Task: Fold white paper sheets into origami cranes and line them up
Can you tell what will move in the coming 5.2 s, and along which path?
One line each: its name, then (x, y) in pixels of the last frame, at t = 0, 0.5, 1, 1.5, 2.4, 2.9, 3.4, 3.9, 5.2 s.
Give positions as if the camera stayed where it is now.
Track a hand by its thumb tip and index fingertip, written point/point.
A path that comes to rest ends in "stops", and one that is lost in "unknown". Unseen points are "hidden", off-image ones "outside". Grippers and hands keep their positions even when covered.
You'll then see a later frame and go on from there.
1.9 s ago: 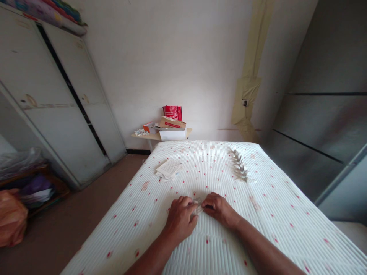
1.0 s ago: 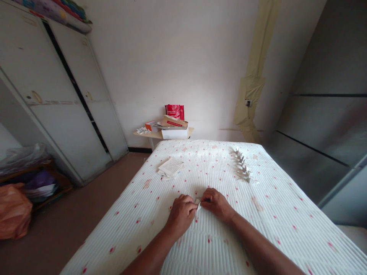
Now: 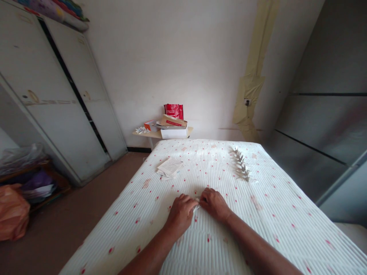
white origami paper: (197, 204) (196, 204) (198, 203) (199, 202) (198, 203) (197, 202) (198, 203) (198, 202) (200, 196)
left hand: (191, 207)/(200, 206) (192, 206)/(197, 208) (191, 209)/(199, 210) (191, 212)/(200, 212) (190, 214)/(194, 217) (189, 215)/(193, 218) (190, 215)/(194, 218) (187, 215)/(193, 219) (194, 197)/(197, 201)

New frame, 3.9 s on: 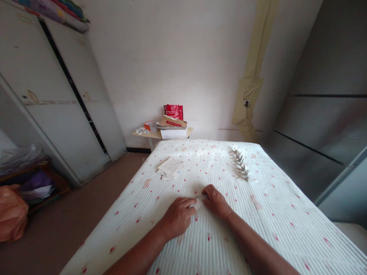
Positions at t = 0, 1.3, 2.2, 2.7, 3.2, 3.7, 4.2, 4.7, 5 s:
left hand: (188, 214)/(194, 219) (195, 197)/(198, 200) (195, 203)/(197, 209) (196, 200)/(197, 204) stops
right hand: (208, 200)/(203, 197) (205, 195)/(204, 201) (206, 203)/(205, 209) (206, 198)/(205, 203) (206, 197)/(205, 200) (208, 198)/(206, 200) (204, 201)/(205, 201) (210, 200)/(206, 199) (213, 199)/(208, 197)

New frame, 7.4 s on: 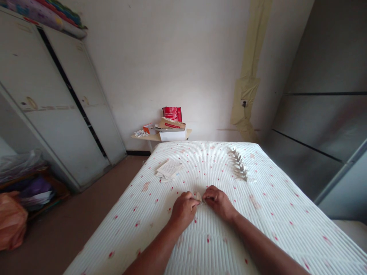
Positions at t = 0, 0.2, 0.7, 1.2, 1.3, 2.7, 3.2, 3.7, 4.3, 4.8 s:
left hand: (195, 204)/(201, 205) (195, 205)/(200, 206) (192, 210)/(197, 214) (191, 210)/(197, 215) (191, 210)/(197, 215) (189, 209)/(197, 203) (192, 205)/(199, 196) (200, 195)/(201, 196) (196, 194)/(196, 198) (195, 194)/(195, 199)
right hand: (207, 200)/(202, 203) (206, 201)/(200, 204) (200, 203)/(201, 201) (202, 197)/(202, 198) (202, 198)/(202, 198) (207, 205)/(201, 202) (202, 200)/(201, 200) (203, 195)/(204, 196) (203, 203)/(195, 194) (204, 202)/(201, 198)

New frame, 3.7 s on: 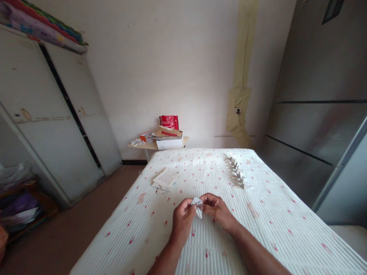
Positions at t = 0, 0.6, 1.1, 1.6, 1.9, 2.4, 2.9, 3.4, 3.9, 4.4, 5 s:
white origami paper: (197, 205) (194, 208) (193, 207) (194, 210) (195, 208) (196, 208) (194, 207) (194, 207) (194, 207) (194, 209) (193, 214)
left hand: (197, 206)/(198, 206) (193, 204)/(193, 209) (192, 204)/(192, 209) (194, 203)/(192, 203) (194, 207)/(194, 202) (194, 211)/(195, 197) (195, 211)/(194, 200) (196, 212)/(194, 199) (193, 213)/(194, 200) (190, 211)/(194, 200) (193, 208)/(194, 205)
right hand: (200, 206)/(201, 206) (200, 214)/(192, 204) (201, 213)/(198, 209) (201, 213)/(198, 206) (201, 208)/(201, 202) (201, 204)/(204, 199) (200, 209)/(198, 201) (200, 213)/(197, 202) (200, 212)/(198, 200) (202, 211)/(197, 202) (196, 209)/(194, 209)

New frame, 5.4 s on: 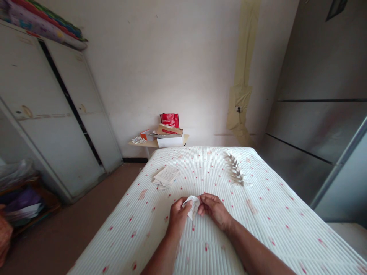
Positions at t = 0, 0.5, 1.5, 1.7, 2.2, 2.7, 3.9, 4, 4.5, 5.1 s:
left hand: (192, 201)/(193, 203) (193, 200)/(192, 205) (197, 207)/(195, 213) (197, 208)/(195, 214) (197, 211)/(197, 214) (195, 210)/(194, 212) (189, 200)/(193, 208) (187, 199)/(192, 207) (192, 201)/(195, 207) (194, 202)/(194, 209)
right hand: (202, 197)/(198, 203) (197, 203)/(196, 206) (197, 205)/(197, 207) (197, 204)/(199, 207) (198, 204)/(199, 206) (197, 204)/(199, 207) (196, 203)/(200, 206) (196, 202)/(200, 206) (197, 200)/(201, 205) (195, 204)/(200, 206)

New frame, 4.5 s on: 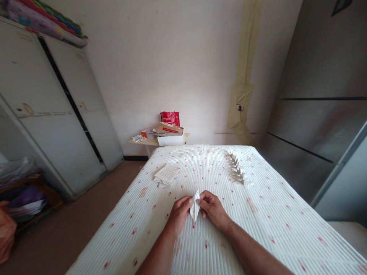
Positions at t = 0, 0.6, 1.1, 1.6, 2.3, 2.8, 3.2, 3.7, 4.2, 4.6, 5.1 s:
left hand: (193, 199)/(195, 205) (195, 200)/(194, 207) (197, 204)/(196, 210) (197, 204)/(197, 210) (197, 204)/(196, 211) (197, 204)/(198, 205) (197, 205)/(197, 195) (197, 207)/(192, 190) (199, 212)/(193, 188) (197, 213)/(186, 184) (197, 214)/(184, 184)
right hand: (197, 198)/(201, 203) (195, 202)/(200, 204) (198, 200)/(199, 203) (199, 199)/(199, 202) (201, 193)/(204, 201) (197, 200)/(201, 203) (196, 202)/(197, 205) (196, 202)/(196, 204) (197, 201)/(197, 203) (196, 204)/(198, 207) (195, 207)/(196, 212)

